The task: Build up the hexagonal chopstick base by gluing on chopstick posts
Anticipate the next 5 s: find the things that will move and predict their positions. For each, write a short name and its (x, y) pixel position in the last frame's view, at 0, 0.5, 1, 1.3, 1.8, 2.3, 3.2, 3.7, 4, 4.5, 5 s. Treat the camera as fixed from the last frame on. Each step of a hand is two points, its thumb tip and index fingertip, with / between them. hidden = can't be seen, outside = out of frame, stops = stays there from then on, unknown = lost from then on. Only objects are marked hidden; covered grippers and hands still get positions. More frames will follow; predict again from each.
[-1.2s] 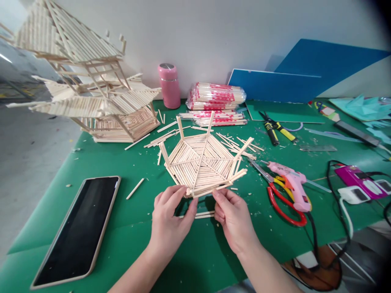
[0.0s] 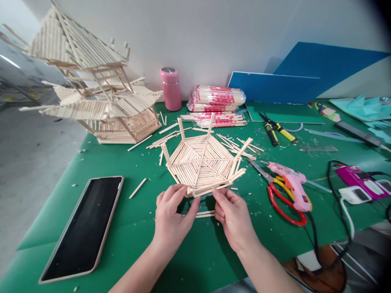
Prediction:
hexagonal chopstick base with posts: (200, 163) (200, 163) (200, 163) (200, 163) (200, 163) (202, 164) (206, 169) (206, 169) (206, 167) stops

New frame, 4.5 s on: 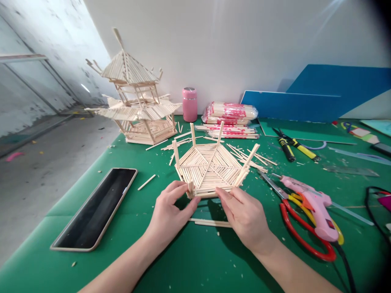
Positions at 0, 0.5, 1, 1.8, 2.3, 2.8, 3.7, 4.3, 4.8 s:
left hand: (196, 197)/(198, 192) (197, 197)/(198, 192) (197, 197)/(197, 193) (197, 197)/(198, 191) (199, 197)/(198, 193) (199, 196)/(198, 193) (195, 196)/(197, 190) (198, 201)/(194, 185) (160, 179)/(165, 185)
right hand: (224, 199)/(216, 189) (224, 200)/(216, 189) (217, 208)/(210, 204) (221, 211)/(213, 194) (222, 219)/(212, 210) (225, 223)/(221, 230) (219, 232)/(223, 244) (220, 227)/(222, 237) (217, 223)/(218, 231)

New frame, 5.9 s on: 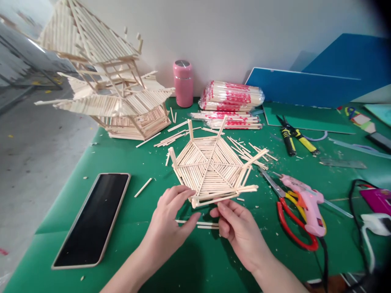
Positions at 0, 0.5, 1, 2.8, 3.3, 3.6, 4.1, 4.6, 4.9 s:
red and yellow scissors: (288, 206) (288, 206) (288, 206) hidden (313, 216) (310, 214) (299, 209) (282, 206) (300, 213)
pink hot glue gun: (307, 197) (307, 197) (307, 195) (319, 183) stops
left hand: (194, 210)/(195, 194) (195, 209)/(196, 194) (196, 210)/(189, 187) (221, 205)/(225, 208) (221, 200)/(226, 205) (223, 201)/(227, 202) (224, 200)/(228, 207) (228, 202)/(229, 206) (230, 203)/(230, 206)
right hand: (219, 203)/(216, 207) (224, 211)/(218, 212) (308, 209)/(318, 203) unknown

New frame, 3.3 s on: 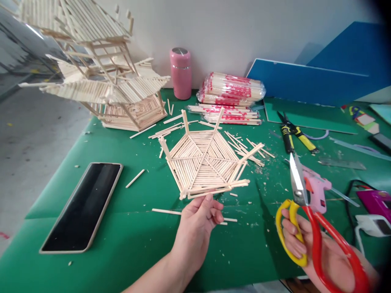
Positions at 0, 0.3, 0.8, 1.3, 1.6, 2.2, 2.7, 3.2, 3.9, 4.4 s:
red and yellow scissors: (305, 214) (302, 212) (292, 207) (275, 204) (293, 211) stops
left hand: (212, 194)/(217, 199) (214, 195)/(218, 197) (215, 195)/(218, 201) (218, 196)/(219, 201) (220, 197)/(221, 200) (219, 215)/(230, 197) (223, 197)/(224, 195) (224, 195)/(223, 198) (221, 201)/(227, 191) (180, 213)/(180, 205)
right hand: (310, 232)/(292, 215) (308, 240)/(286, 217) (290, 222)/(298, 207) (277, 213)/(292, 198) (297, 220)/(312, 208) (228, 198)/(223, 207) (224, 190)/(224, 201) (223, 190)/(223, 201) (226, 193)/(223, 200) (246, 205)/(249, 193)

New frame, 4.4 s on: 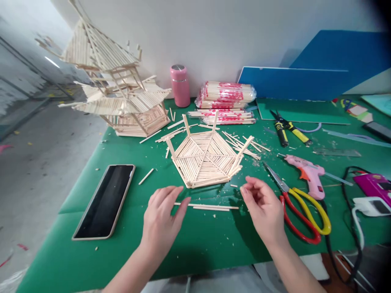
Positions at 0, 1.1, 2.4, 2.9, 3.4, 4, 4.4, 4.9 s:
left hand: (187, 199)/(186, 192) (192, 189)/(190, 186) (230, 177)/(231, 181) (230, 179)/(231, 183) (234, 194)/(232, 202) (214, 182)/(214, 191) (211, 182)/(213, 192) (204, 200)/(205, 204)
right hand: (243, 190)/(245, 181) (231, 186)/(231, 174) (238, 186)/(236, 185) (237, 186)/(235, 186) (239, 185)/(237, 185) (238, 187)/(236, 185) (235, 188)/(235, 186) (215, 195)/(211, 193)

